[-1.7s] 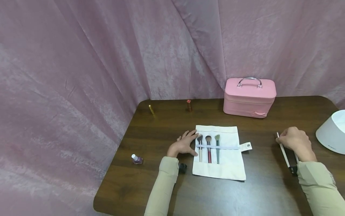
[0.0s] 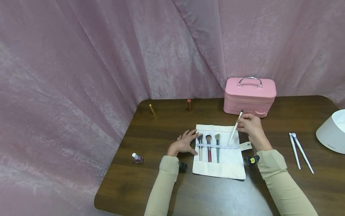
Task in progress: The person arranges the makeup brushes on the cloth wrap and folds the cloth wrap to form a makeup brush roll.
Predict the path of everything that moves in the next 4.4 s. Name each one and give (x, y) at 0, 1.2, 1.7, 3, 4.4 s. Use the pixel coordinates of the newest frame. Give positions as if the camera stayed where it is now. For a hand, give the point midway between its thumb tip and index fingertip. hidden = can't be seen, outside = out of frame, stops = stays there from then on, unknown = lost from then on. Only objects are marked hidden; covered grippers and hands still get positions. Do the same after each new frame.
slim cream makeup brush with dark tip: hidden (224, 140) (224, 144) (225, 150) (224, 151)

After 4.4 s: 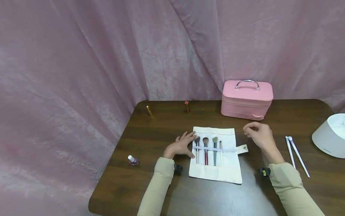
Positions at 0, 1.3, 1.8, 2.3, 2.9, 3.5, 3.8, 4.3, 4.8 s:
thin lavender makeup brush with small tip: (291, 153) (291, 153) (287, 152) (283, 152) (268, 144) (248, 135) (240, 130) (231, 129) (227, 133)
right hand: (243, 127) (288, 145) unknown

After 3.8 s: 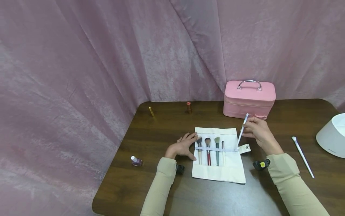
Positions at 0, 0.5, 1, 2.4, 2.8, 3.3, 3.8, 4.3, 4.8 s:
thin lavender makeup brush with small tip: (242, 130) (233, 129) (229, 133) (229, 148) (229, 150) (229, 152) stops
right hand: (241, 123) (234, 122) (227, 126) (225, 135) (225, 138) (227, 141) (228, 142) (231, 133) (246, 128)

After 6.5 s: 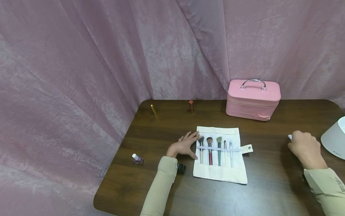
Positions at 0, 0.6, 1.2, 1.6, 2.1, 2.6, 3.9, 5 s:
lavender makeup brush with rounded white head: (291, 137) (278, 150) (260, 141) (251, 131) (247, 131) (240, 136) (237, 150) (237, 154)
right hand: (291, 144) (270, 136) (257, 128) (255, 122) (250, 122) (240, 126) (235, 137) (235, 144)

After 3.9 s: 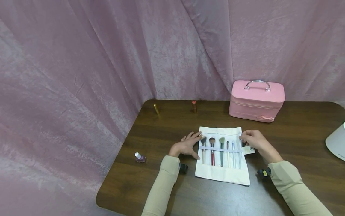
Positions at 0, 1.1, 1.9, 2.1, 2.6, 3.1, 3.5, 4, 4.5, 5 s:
slim cream makeup brush with dark tip: (228, 154) (228, 154) (228, 154) (228, 154) (232, 154) (231, 153) (232, 152) (232, 149) (232, 145) (230, 144)
thin lavender makeup brush with small tip: (234, 155) (234, 155) (234, 155) (234, 155) (239, 154) (238, 153) (238, 151) (238, 146) (235, 140) (231, 139)
lavender makeup brush with rounded white head: (240, 151) (239, 155) (242, 165) (242, 165) (240, 155) (240, 154) (240, 149) (238, 143) (233, 137) (228, 135)
left hand: (200, 146) (200, 146) (211, 125) (215, 122) (221, 125) (219, 129) (213, 132) (206, 135) (203, 145) (202, 158)
right hand: (238, 137) (238, 145) (226, 143) (216, 150) (206, 170) (208, 172) (216, 174) (227, 174) (234, 175) (241, 170)

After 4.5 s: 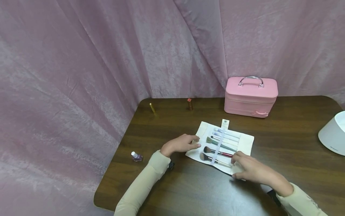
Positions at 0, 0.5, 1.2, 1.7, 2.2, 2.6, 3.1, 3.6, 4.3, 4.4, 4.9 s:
white cloth brush wrap: (221, 148) (220, 147) (221, 147) (221, 146) (221, 142) (221, 141) stops
thin lavender makeup brush with small tip: (226, 137) (222, 136) (221, 133) (220, 134) (221, 131) (221, 132) (219, 131) (218, 130) (221, 132) (221, 132) hidden
left hand: (199, 142) (198, 156) (199, 160) (201, 159) (200, 156) (198, 147) (197, 139) (199, 138) (209, 147) stops
right hand: (229, 171) (235, 166) (241, 167) (241, 162) (242, 153) (243, 146) (240, 139) (239, 136) (238, 135) (236, 135) (229, 144)

